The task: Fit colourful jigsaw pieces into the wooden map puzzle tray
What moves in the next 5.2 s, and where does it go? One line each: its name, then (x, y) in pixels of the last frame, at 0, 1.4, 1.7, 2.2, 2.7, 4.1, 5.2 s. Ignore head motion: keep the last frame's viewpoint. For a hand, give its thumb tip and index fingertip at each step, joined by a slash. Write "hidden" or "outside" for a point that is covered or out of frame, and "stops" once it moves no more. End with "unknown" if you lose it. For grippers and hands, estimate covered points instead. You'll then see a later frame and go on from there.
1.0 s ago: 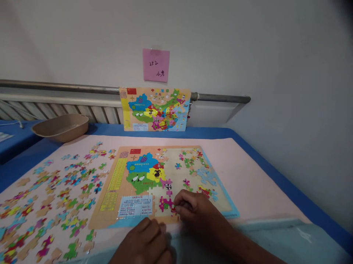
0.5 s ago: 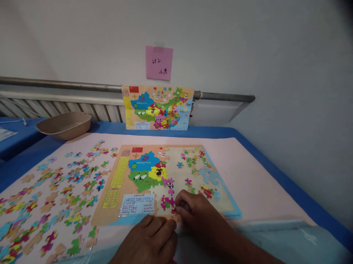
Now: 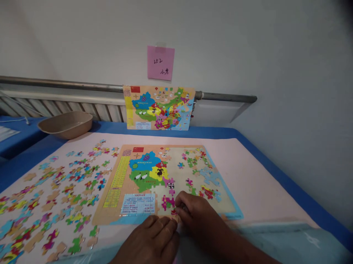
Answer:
magenta, green and tan jigsaw piece: (174, 211) (171, 208) (170, 208) (170, 207) (170, 206) stops
left hand: (179, 246)/(176, 233) (175, 236)/(175, 225) (178, 243)/(176, 224) (182, 253)/(175, 223) (183, 258)/(175, 221) (182, 246)/(174, 223) (174, 230)/(174, 222)
right hand: (178, 207)/(180, 213) (186, 209)/(177, 212) (183, 210)/(176, 212) (181, 208)/(177, 212) (178, 205)/(178, 208) (176, 203)/(176, 209) (179, 197)/(176, 200)

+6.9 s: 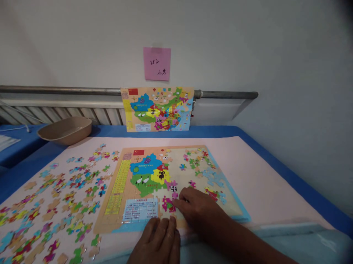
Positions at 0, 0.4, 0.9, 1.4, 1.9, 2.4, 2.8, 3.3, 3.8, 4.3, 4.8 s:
right hand: (184, 209)/(177, 210) (185, 208)/(179, 212) (175, 202)/(181, 205) (185, 212)/(177, 215) (187, 200)/(178, 202) (184, 207)/(183, 214) (183, 208)/(177, 210) (184, 210)/(178, 209) (185, 209)/(181, 210) (186, 207)/(181, 207) (187, 208)/(182, 211)

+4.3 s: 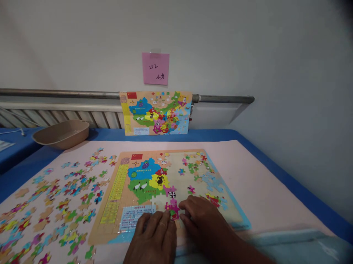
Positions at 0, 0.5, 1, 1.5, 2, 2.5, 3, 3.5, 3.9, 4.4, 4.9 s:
left hand: (169, 237)/(173, 222) (170, 236)/(174, 222) (172, 236)/(176, 222) (172, 236)/(176, 222) (175, 235)/(176, 222) (171, 236)/(177, 223) (171, 234)/(177, 224) (167, 231)/(176, 222) (174, 233)/(176, 221) (175, 233)/(177, 221) (171, 232)/(176, 221)
right hand: (185, 214)/(180, 214) (186, 215)/(181, 218) (187, 216)/(182, 219) (190, 217)/(179, 219) (192, 220)/(180, 221) (192, 220)/(180, 220) (192, 218)/(180, 217) (191, 220)/(179, 219) (192, 220)/(179, 220) (183, 219)/(175, 210) (184, 219)/(175, 211)

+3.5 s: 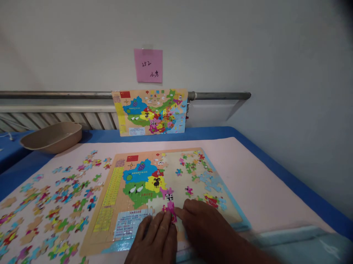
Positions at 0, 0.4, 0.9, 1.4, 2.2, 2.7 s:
left hand: (164, 235)/(173, 226) (171, 238)/(174, 224) (172, 238)/(174, 225) (168, 237)/(173, 224) (178, 261)/(166, 229) (178, 260)/(166, 228)
right hand: (189, 222)/(177, 222) (190, 222)/(177, 223) (181, 222)/(173, 213) (182, 222)/(173, 214) (182, 225)/(174, 212) (182, 226)/(175, 215)

